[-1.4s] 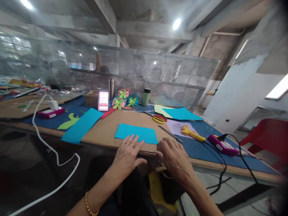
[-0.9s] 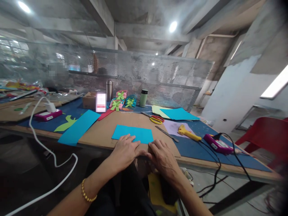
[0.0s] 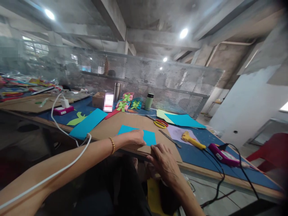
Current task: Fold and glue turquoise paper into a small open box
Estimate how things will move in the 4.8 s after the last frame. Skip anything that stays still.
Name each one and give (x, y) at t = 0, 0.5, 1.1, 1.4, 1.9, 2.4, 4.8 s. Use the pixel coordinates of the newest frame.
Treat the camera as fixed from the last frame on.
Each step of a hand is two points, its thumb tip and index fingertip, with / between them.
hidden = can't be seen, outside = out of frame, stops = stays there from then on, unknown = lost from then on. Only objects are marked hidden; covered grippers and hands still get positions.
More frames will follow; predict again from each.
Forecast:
left hand: (144, 146)/(140, 144) (127, 141)/(123, 139) (114, 131)/(112, 131) (150, 157)/(147, 146) (148, 157)/(146, 145) (149, 161)/(149, 146) (131, 141)/(131, 138)
right hand: (148, 155)/(150, 151) (149, 155)/(150, 151) (149, 155)/(150, 150) (148, 155)/(150, 153) (147, 156)/(151, 152) (154, 159)/(158, 155) unknown

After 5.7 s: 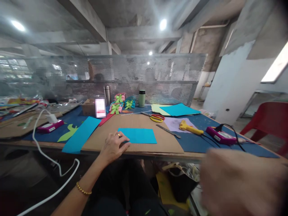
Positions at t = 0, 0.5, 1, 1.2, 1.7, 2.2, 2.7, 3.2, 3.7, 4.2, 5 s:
left hand: (129, 143)/(129, 142) (134, 143)/(135, 141) (138, 141)/(138, 142) (139, 141)/(138, 143) (128, 137)/(127, 140) (124, 137)/(122, 140) (126, 137)/(123, 139) (123, 136)/(117, 140) stops

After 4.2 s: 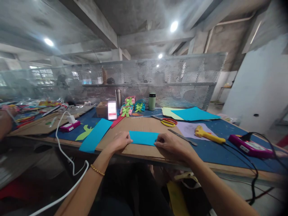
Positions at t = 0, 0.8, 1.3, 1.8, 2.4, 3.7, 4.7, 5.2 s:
left hand: (131, 140)/(128, 141) (132, 140)/(128, 141) (131, 140)/(127, 141) (130, 139)/(129, 137) (146, 152)/(143, 140) (146, 168)/(151, 144) (146, 168)/(152, 145) (146, 166)/(151, 142)
right hand: (156, 142)/(158, 145) (157, 143)/(158, 145) (156, 143)/(158, 145) (157, 143)/(158, 145) (158, 143)/(159, 145) (170, 144)/(171, 146) (171, 147)/(174, 152) (157, 151)/(156, 150)

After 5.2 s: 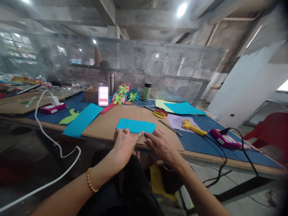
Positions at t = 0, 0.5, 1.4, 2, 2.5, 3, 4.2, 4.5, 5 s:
left hand: (135, 153)/(142, 130) (136, 132)/(131, 132) unknown
right hand: (147, 140)/(145, 139) (143, 144)/(145, 138) stops

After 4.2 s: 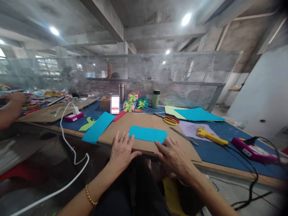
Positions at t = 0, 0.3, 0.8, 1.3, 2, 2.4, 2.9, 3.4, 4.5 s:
left hand: (141, 151)/(134, 135) (148, 156)/(143, 136) (161, 162)/(157, 141) (164, 165)/(161, 140) (158, 161)/(160, 142) (158, 161)/(160, 142) (160, 162)/(160, 142) (154, 162)/(150, 142) (141, 149)/(135, 137)
right hand: (156, 152)/(155, 143) (156, 153)/(156, 145) (155, 153)/(157, 146) (171, 147)/(176, 148) (165, 155)/(170, 152) (165, 154)/(167, 149) (163, 151)/(165, 148) (153, 153)/(153, 143) (153, 154)/(154, 142)

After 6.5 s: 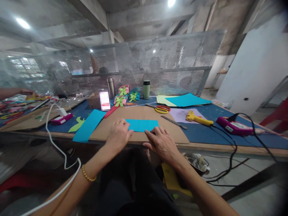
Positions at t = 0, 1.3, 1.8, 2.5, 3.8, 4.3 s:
left hand: (132, 130)/(129, 127) (155, 150)/(149, 131) (154, 150)/(149, 132) (155, 149)/(148, 131) (156, 147)/(150, 130) (157, 146)/(149, 131)
right hand: (144, 143)/(146, 134) (159, 132)/(157, 133) (153, 126)/(155, 127) (150, 126)/(151, 127) (151, 125)/(152, 126) (153, 126)/(152, 126)

